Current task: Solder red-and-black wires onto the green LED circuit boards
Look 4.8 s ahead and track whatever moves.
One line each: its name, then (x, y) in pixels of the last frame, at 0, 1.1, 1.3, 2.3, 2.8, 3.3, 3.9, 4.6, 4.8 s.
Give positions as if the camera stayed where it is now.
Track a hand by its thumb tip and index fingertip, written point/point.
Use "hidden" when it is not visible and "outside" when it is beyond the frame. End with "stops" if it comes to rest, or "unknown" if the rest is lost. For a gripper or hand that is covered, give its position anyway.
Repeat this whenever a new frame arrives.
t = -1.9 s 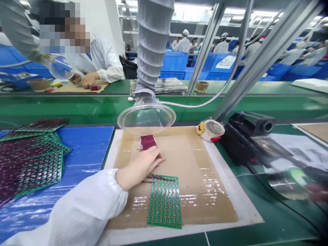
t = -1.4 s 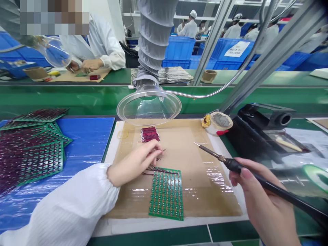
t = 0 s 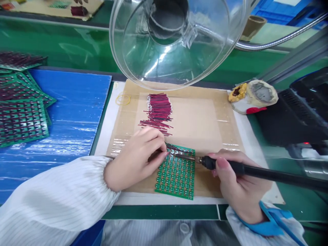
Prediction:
black soldering iron: (233, 167) (254, 165) (266, 167) (249, 172) (238, 169) (238, 169) outside (273, 170) (257, 172)
red-and-black wire: hidden hidden (166, 124) (168, 154) (171, 153) (171, 153) hidden hidden hidden
red-and-black wire: hidden hidden hidden hidden hidden hidden (167, 133) (184, 151) (181, 151)
left hand: (165, 152)/(165, 155) (165, 150)/(163, 151) (165, 128)/(162, 126) (167, 153)/(167, 157) (170, 153)/(170, 156) (170, 152)/(169, 155) (166, 131)/(162, 135) (172, 157)/(180, 150) (172, 154)/(178, 149)
right hand: (214, 160)/(210, 158) (252, 158)/(239, 158) (268, 159)/(252, 159) (230, 161)/(224, 161) (219, 163)/(214, 160) (219, 162)/(216, 160) outside (261, 158)/(244, 157) (238, 162)/(228, 161)

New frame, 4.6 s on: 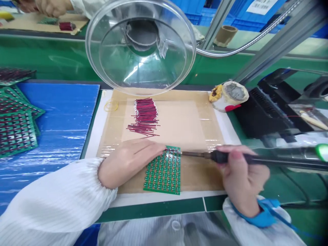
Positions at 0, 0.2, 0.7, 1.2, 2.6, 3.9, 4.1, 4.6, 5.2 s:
black soldering iron: (241, 159) (228, 162) (226, 161) (218, 162) hidden (197, 165) (198, 165) (235, 158) (222, 161)
red-and-black wire: (167, 149) (164, 149) (162, 152) (160, 154) hidden hidden hidden hidden hidden
red-and-black wire: hidden hidden hidden hidden hidden (148, 123) (148, 128) (162, 148) (163, 152)
left hand: (156, 156)/(164, 149) (156, 153)/(162, 148) (159, 154)/(161, 155) (158, 154)/(158, 157) (157, 143)/(155, 143) (144, 128)/(150, 121) (144, 129)/(151, 126) (159, 149)/(162, 149) (163, 151)/(162, 154)
right hand: (232, 149)/(220, 150) (214, 155)/(207, 154) (212, 155)/(206, 154) (203, 159)/(199, 156) unknown

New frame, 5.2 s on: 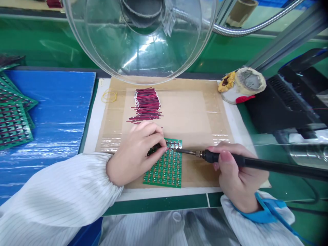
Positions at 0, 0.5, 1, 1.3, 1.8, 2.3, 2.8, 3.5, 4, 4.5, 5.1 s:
black soldering iron: (233, 159) (231, 164) (230, 159) (258, 151) (204, 160) (203, 162) (260, 163) (239, 164) (245, 165) (286, 115) (265, 165)
red-and-black wire: hidden hidden hidden hidden (157, 130) (157, 125) (172, 147) (172, 150) (171, 149) hidden hidden
red-and-black wire: hidden hidden hidden hidden hidden hidden hidden hidden hidden (158, 118) (176, 141)
left hand: (166, 146)/(165, 149) (166, 146)/(164, 149) (165, 145)/(163, 148) (167, 146)/(164, 147) (159, 130)/(156, 132) (157, 125)/(156, 126) (170, 148)/(169, 150) (170, 149)/(168, 151) (170, 150)/(168, 153) (155, 116)/(154, 118) (172, 138)/(172, 140)
right hand: (217, 151)/(210, 151) (215, 156)/(210, 153) (215, 151)/(210, 150) (259, 144)/(240, 144) (179, 169)/(186, 136) (178, 172)/(184, 138) (269, 160)/(237, 152) (227, 157)/(217, 155) (239, 155)/(225, 154) (268, 112)/(277, 95) (259, 156)/(243, 152)

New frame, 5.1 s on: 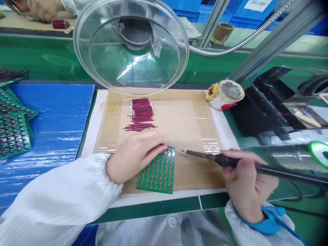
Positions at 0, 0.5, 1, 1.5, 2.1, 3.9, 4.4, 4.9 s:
black soldering iron: (243, 165) (237, 167) (229, 169) (230, 173) (235, 171) hidden hidden (191, 155)
green LED circuit board: (156, 169) (156, 169) (156, 169) (156, 169) (156, 169) hidden hidden (164, 167)
red-and-black wire: (168, 146) (164, 145) (169, 155) (169, 155) (169, 155) hidden hidden hidden
left hand: (163, 144)/(164, 145) (162, 141)/(161, 143) (167, 154)/(166, 157) (168, 154)/(166, 157) (167, 154)/(166, 157) (143, 120)/(146, 120) (144, 123)/(148, 123) (139, 120)/(141, 121)
right hand: (238, 157)/(226, 154) (226, 159)/(216, 159) (217, 161)/(210, 160) (217, 165)/(211, 163) (227, 161)/(216, 161) unknown

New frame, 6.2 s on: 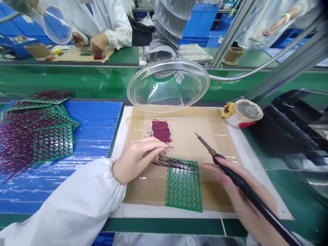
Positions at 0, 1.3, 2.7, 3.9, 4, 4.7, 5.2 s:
black soldering iron: (235, 178) (222, 183) (236, 183) (232, 184) (230, 185) (225, 184) (224, 183)
red-and-black wire: (168, 147) (164, 171) (164, 168) hidden hidden hidden hidden
left hand: (163, 150)/(169, 149) (164, 169)/(163, 172) (163, 166)/(162, 169) (169, 169)/(169, 171) stops
right hand: (218, 178)/(217, 158) (206, 176)/(201, 173) (232, 175)/(222, 174) (218, 176)/(214, 176) (217, 176)/(212, 176) (210, 178)/(206, 175) (210, 178)/(206, 175)

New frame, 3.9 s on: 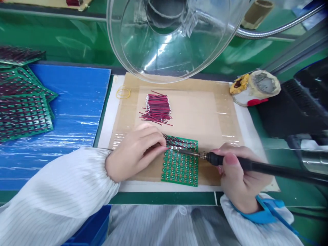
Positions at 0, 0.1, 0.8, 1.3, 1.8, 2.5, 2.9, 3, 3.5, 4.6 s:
black soldering iron: (237, 163) (235, 163) (229, 163) (228, 162) (243, 152) (218, 157) (247, 153) (244, 151) (238, 162) (235, 162)
red-and-black wire: hidden hidden hidden hidden hidden (165, 120) (166, 130) (168, 133) (169, 146) (169, 146)
left hand: (167, 147)/(166, 150) (168, 148)/(165, 150) (165, 147)/(165, 151) (165, 148)/(164, 151) (166, 142)/(163, 144) (163, 121)/(166, 119) (160, 134)/(167, 130) (161, 137)/(168, 132) (169, 144)/(168, 147) (168, 144)/(167, 147)
right hand: (222, 155)/(217, 154) (220, 155)/(215, 154) (212, 156)/(208, 154) (212, 156)/(209, 153) (222, 155)/(223, 138) (190, 164)/(204, 134) (239, 150)/(234, 137) (234, 148)/(233, 137) (222, 156)/(215, 153) (219, 155)/(212, 153)

